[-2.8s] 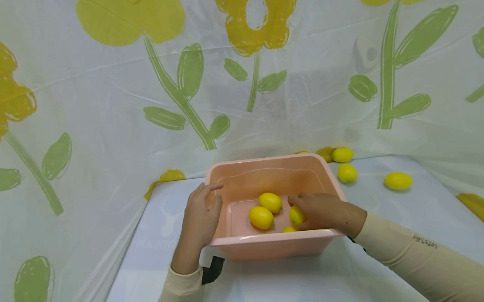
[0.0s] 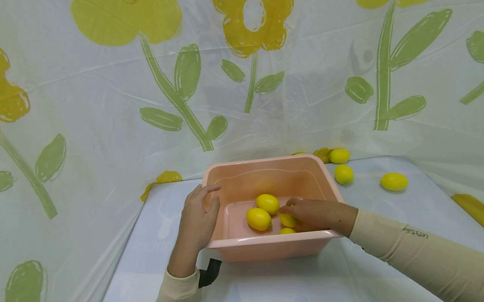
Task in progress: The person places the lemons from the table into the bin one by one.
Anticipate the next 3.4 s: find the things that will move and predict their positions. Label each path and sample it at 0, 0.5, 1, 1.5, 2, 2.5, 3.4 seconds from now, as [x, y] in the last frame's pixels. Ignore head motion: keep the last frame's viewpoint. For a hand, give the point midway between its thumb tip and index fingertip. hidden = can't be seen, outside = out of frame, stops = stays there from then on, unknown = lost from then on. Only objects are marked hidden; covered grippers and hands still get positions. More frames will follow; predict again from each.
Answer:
right hand: [284, 225] [284, 226] [281, 218] [284, 194] [309, 187] [341, 181] [373, 181]

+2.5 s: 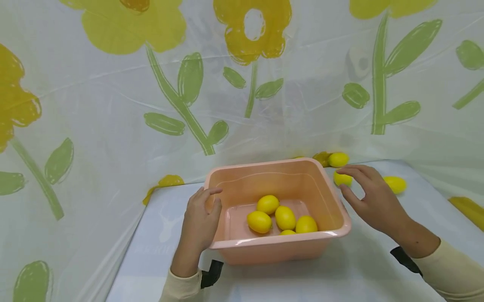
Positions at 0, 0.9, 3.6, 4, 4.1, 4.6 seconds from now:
yellow lemon: [393, 185] [393, 185] hidden [385, 188] [385, 189] [384, 193]
right hand: [339, 183] [371, 183] unknown

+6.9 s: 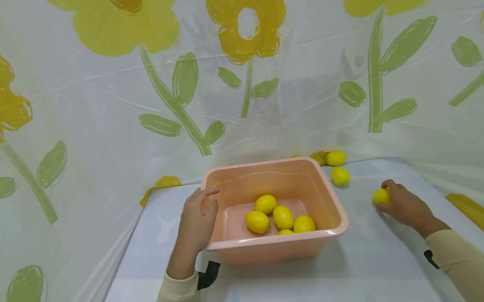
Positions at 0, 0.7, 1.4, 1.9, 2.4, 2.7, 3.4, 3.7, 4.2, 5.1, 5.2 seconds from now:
yellow lemon: [383, 197] [380, 193] [366, 190] [357, 186] [349, 185] [343, 185] [324, 188] [317, 190] [298, 193] [283, 204] [284, 205]
right hand: [381, 199] [375, 195] [359, 191] [353, 188] [344, 188] [339, 189] [320, 192] [313, 194] [294, 198] [276, 211] [277, 213]

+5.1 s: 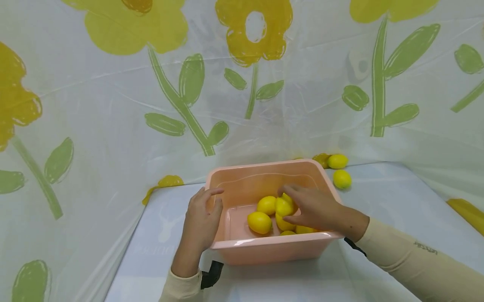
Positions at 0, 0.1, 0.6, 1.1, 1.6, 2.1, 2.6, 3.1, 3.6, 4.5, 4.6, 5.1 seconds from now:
yellow lemon: [287, 205] [288, 206] [292, 215] [295, 220] stops
right hand: [279, 212] [280, 214] [285, 223] [287, 227] [288, 226] [288, 223] [285, 214] [295, 191] [324, 179] [336, 179] stops

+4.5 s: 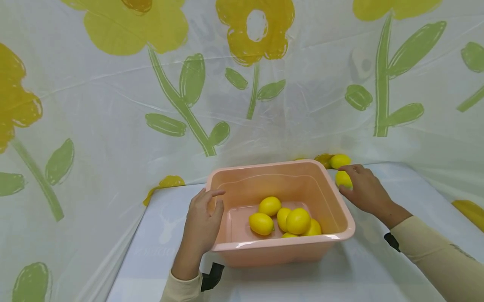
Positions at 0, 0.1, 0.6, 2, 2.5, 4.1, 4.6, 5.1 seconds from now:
yellow lemon with a green tinge: [344, 180] [344, 180] [344, 180] [342, 179] [341, 180] [343, 189] [345, 195] [348, 201]
right hand: [339, 179] [337, 180] [338, 180] [336, 184] [337, 184] [333, 199] unknown

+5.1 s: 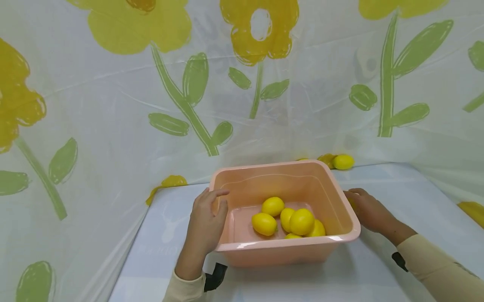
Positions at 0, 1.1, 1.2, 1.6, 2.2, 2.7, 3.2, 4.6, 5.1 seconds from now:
yellow lemon with a green tinge: [352, 202] [362, 195] [364, 193] [370, 188] [357, 190] [333, 195] [318, 197] [303, 208] [296, 206]
right hand: [338, 207] [357, 198] [360, 196] [366, 192] [351, 194] [327, 200] [308, 201] [294, 213] [287, 211]

